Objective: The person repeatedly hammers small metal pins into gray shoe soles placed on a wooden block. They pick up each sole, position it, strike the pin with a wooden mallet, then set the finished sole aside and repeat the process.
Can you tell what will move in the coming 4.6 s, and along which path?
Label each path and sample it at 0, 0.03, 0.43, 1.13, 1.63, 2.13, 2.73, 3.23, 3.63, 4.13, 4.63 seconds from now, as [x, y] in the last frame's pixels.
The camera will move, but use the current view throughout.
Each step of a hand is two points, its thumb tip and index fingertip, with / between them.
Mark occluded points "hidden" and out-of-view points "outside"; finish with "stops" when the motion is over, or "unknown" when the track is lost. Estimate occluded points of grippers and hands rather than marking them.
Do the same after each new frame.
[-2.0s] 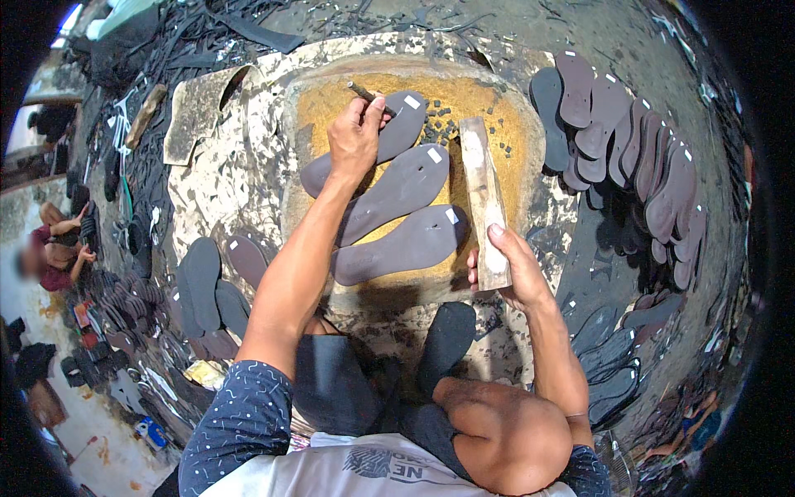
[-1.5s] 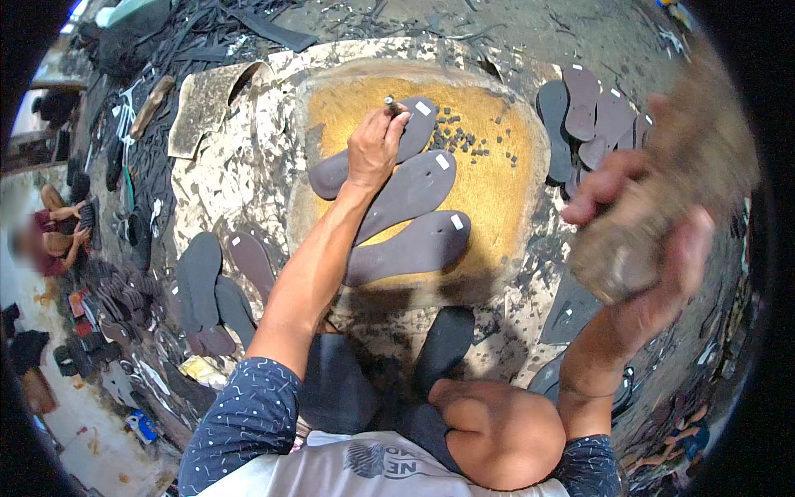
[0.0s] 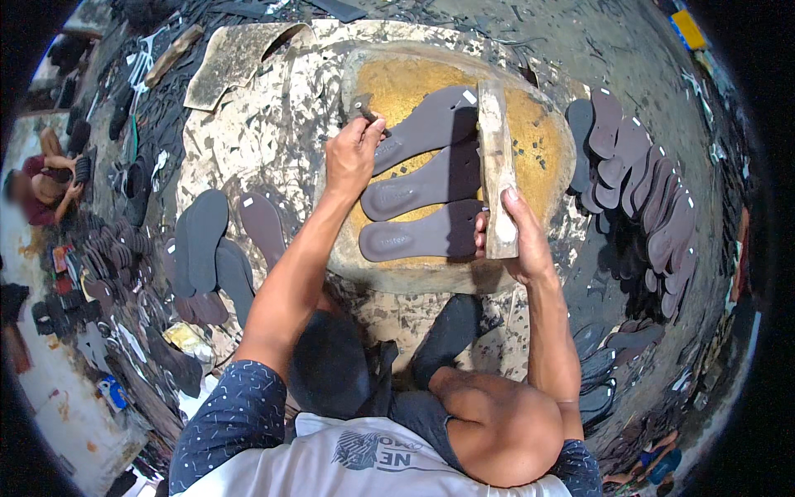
wooden mallet block: [497, 168] [498, 167] [652, 241] [459, 165] [608, 160] [460, 186] [566, 184] [446, 209] [468, 232] [500, 209] [469, 244]
metal punch pin: [371, 118] [371, 115] [387, 117] [377, 132] [386, 136] [337, 123] [384, 150] [402, 168] [391, 175] stops
left hand: [380, 121]/[378, 125] [383, 122]/[380, 125] [390, 126]/[385, 124] [387, 135]/[386, 138] [395, 150]/[390, 143] [332, 112]/[350, 122] [394, 166]/[391, 159] [403, 183]/[406, 170] [405, 184]/[403, 185] [407, 192]/[404, 185] [409, 185]/[404, 186]
right hand: [510, 187]/[488, 189] [511, 186]/[489, 188] [673, 253]/[589, 186] [465, 183]/[456, 199] [629, 174]/[564, 146] [468, 201]/[459, 217] [585, 198]/[532, 193] [455, 243]/[455, 234] [472, 253]/[460, 264] [512, 241]/[487, 246] [471, 267]/[463, 275]

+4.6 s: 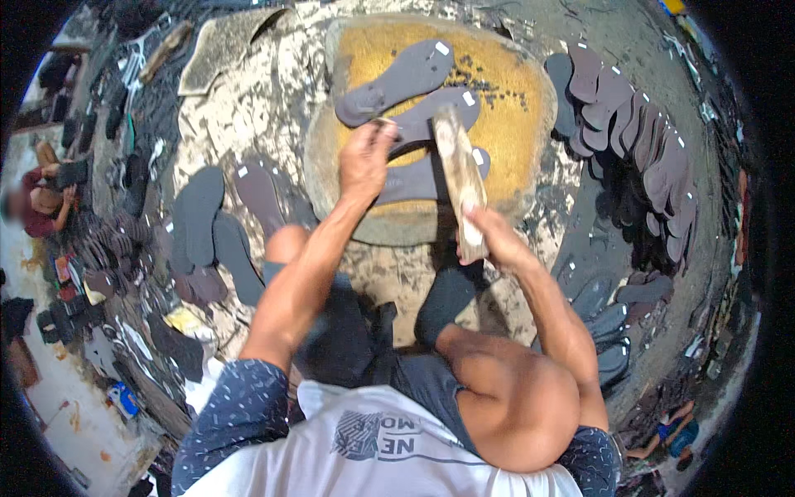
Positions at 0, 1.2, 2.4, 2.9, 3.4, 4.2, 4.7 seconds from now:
wooden mallet block: [460, 184] [483, 164] [525, 160] [468, 208] [526, 170] [491, 205] [516, 192]
metal punch pin: [379, 124] [387, 135] [390, 159] [348, 132] [399, 185] [457, 250] [491, 244]
gray shoe sole: [420, 119] [420, 119] [420, 119] [420, 119] [440, 97] hidden hidden
gray shoe sole: [417, 179] [417, 179] [417, 179] [417, 179] [447, 136] hidden hidden
left hand: [392, 128]/[388, 133] [398, 152]/[391, 151] [399, 173]/[393, 167] [370, 122]/[379, 126] [409, 172]/[418, 131] [594, 122]/[579, 68] [215, 221]/[183, 220]
right hand: [464, 205]/[457, 218] [499, 190]/[485, 194] [532, 191]/[507, 186] [475, 228]/[465, 224] [505, 198]/[509, 181] [482, 232]/[483, 232] [512, 225]/[509, 214]

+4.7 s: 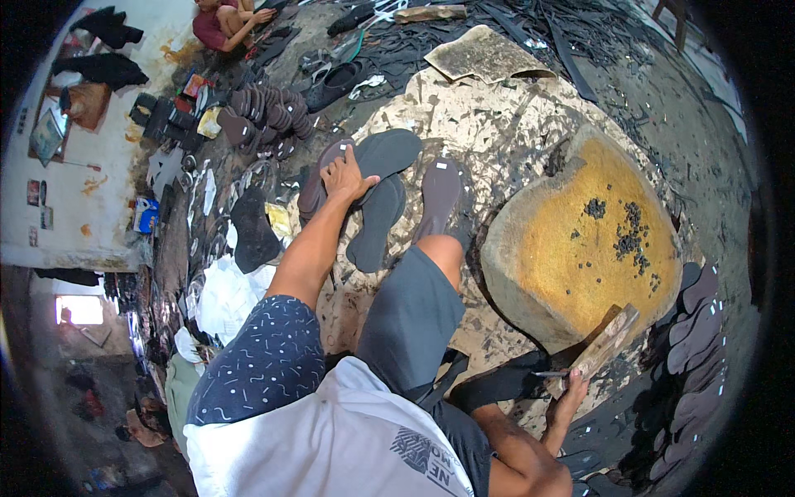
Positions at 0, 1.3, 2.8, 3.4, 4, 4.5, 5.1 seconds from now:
wooden mallet block: [596, 350] [583, 348] [590, 343] [684, 363] [581, 339] [580, 343] [711, 371]
metal punch pin: [550, 374] [533, 367] [594, 262] [596, 270] [584, 246] [612, 226] [616, 237]
gray shoe sole: [370, 162] [628, 233] [605, 206] stops
gray shoe sole: hidden [610, 210] [586, 244] stops
gray shoe sole: hidden [596, 190] [558, 282] stops
left hand: [376, 180]/[350, 155] [579, 208]/[612, 194] [595, 274]/[594, 268] [592, 284]/[592, 275] [593, 261]/[584, 262] [617, 237]/[612, 233] [614, 250]/[613, 241]
right hand: [576, 372]/[578, 363] [560, 366]/[562, 357] [578, 360]/[577, 350] [691, 377]/[674, 358] [572, 359]/[566, 351] [574, 362]/[561, 359] [709, 385]/[708, 352]

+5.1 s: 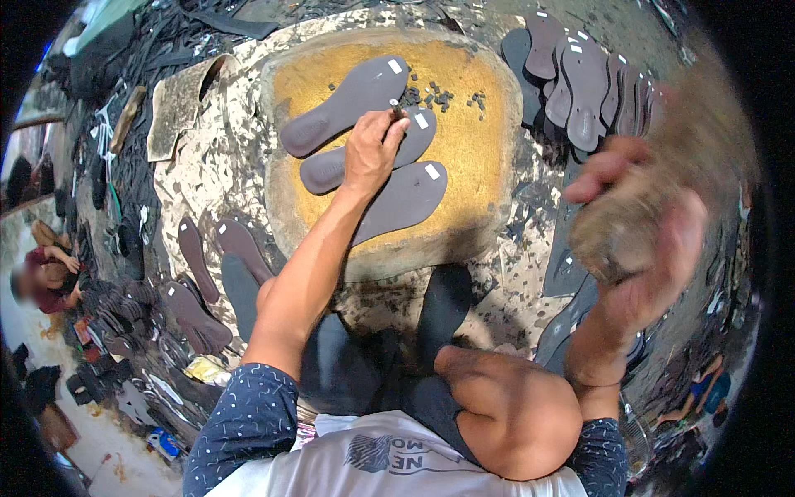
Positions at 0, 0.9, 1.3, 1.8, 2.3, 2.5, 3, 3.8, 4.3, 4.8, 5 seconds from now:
wooden mallet block: [646, 174] [448, 167] [595, 68] [419, 114] [435, 125] [429, 88] [397, 141] [393, 143] [391, 132] [414, 149] [417, 138]
metal punch pin: [396, 112] [357, 63] [368, 66] [293, 78] [299, 105] [305, 101] [302, 106] [319, 122] [339, 128] [322, 136] [331, 137]
left hand: [407, 124]/[398, 116] [368, 65]/[368, 72] [379, 76]/[374, 70] [280, 74]/[297, 76] [306, 104]/[310, 110] [315, 109]/[313, 109] [316, 111]/[308, 107] [329, 127]/[326, 125] [336, 148]/[334, 140] [332, 142]/[336, 142] [341, 148]/[339, 145]
right hand: [660, 208]/[613, 143] [458, 189]/[443, 193] [572, 103]/[545, 75] [431, 131]/[425, 150] [447, 144]/[433, 156] [448, 116]/[438, 133] [405, 159]/[398, 174] [402, 153]/[400, 179] [399, 174]/[401, 180] [427, 166]/[415, 185] [434, 157]/[418, 172]

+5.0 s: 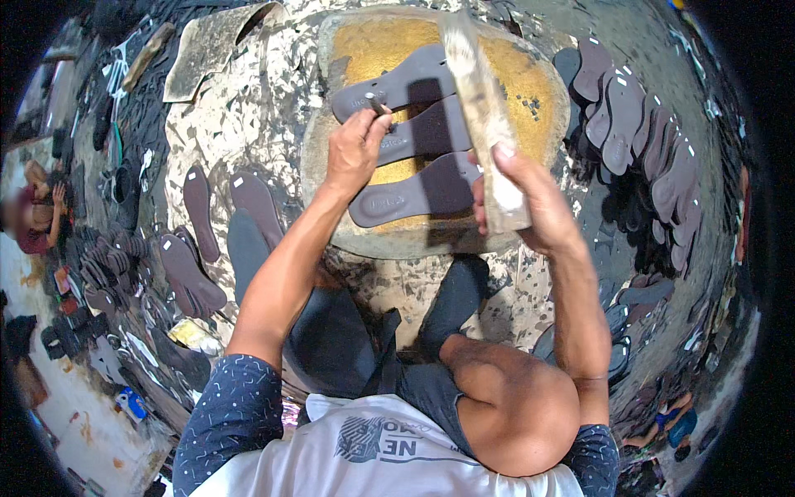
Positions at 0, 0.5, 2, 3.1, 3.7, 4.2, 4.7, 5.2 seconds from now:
wooden mallet block: [484, 124] [460, 172] [477, 179] [507, 190] [484, 221] [479, 222] [639, 353] [478, 216]
metal punch pin: [376, 106] [374, 111] [348, 176] [399, 153] [375, 154] [403, 175] [434, 186] [405, 182]
left hand: [386, 118]/[382, 116] [377, 120]/[377, 114] [353, 176]/[356, 172] [411, 167]/[406, 160] [381, 155]/[384, 157] [416, 185]/[413, 178] [428, 201]/[427, 191] [412, 197]/[410, 193]
right hand: [505, 146]/[474, 157] [469, 190]/[457, 208] [479, 209]/[473, 205] [522, 211]/[506, 216] [492, 244]/[485, 252] [485, 245]/[477, 247] [533, 297]/[548, 237] [477, 248]/[473, 236]

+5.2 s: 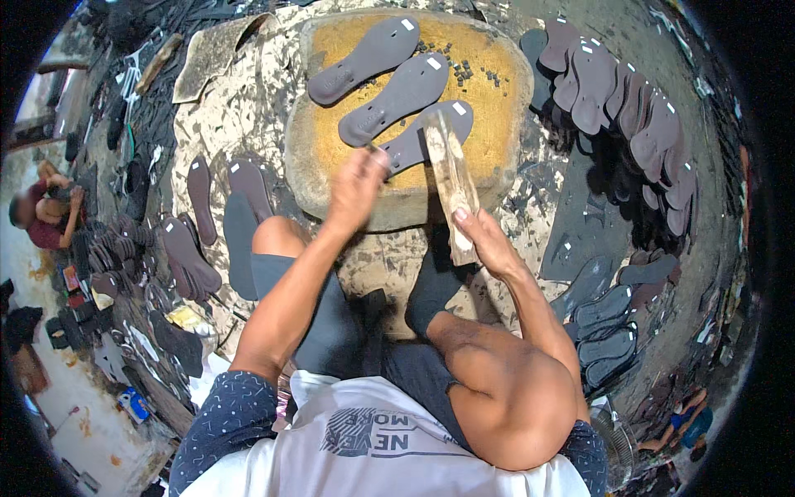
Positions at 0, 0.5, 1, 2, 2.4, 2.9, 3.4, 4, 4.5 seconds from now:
wooden mallet block: [452, 186] [498, 158] [493, 169] [510, 165] [511, 165] [507, 167] [525, 157] [465, 139] [464, 150]
metal punch pin: [375, 153] [453, 200] [446, 210] [475, 204] [478, 202] [464, 206] [486, 195] [434, 182] [423, 155]
gray shoe sole: [365, 60] [365, 60] [450, 35] hidden hidden hidden hidden hidden hidden
gray shoe sole: [395, 99] [406, 93] [465, 26] hidden hidden hidden hidden hidden hidden
gray shoe sole: [410, 144] [399, 87] [452, 22] hidden hidden hidden hidden hidden hidden
gray shoe sole: [240, 245] [240, 245] [235, 234] [230, 223] [238, 206] [207, 210] [395, 73] [363, 67] [363, 67]
gray shoe sole: hidden hidden hidden hidden [229, 211] [201, 207] [383, 70] [387, 107] [387, 107]
gray shoe sole: hidden hidden hidden hidden [219, 216] [197, 202] [370, 66] [383, 156] [383, 156]
left hand: [382, 165]/[382, 164] [380, 141]/[384, 103] [438, 82]/[425, 31] [246, 250]/[219, 233] [245, 230]/[208, 229] [227, 238]/[196, 224] [354, 118]/[363, 81] [436, 191]/[432, 181] [436, 169]/[437, 161]
right hand: [451, 215]/[450, 208] [481, 185]/[485, 174] [475, 195]/[472, 191] [499, 190]/[491, 183] [498, 190]/[492, 185] [497, 192]/[493, 188] [509, 187]/[501, 184] [460, 183]/[471, 166] [456, 181]/[452, 169]

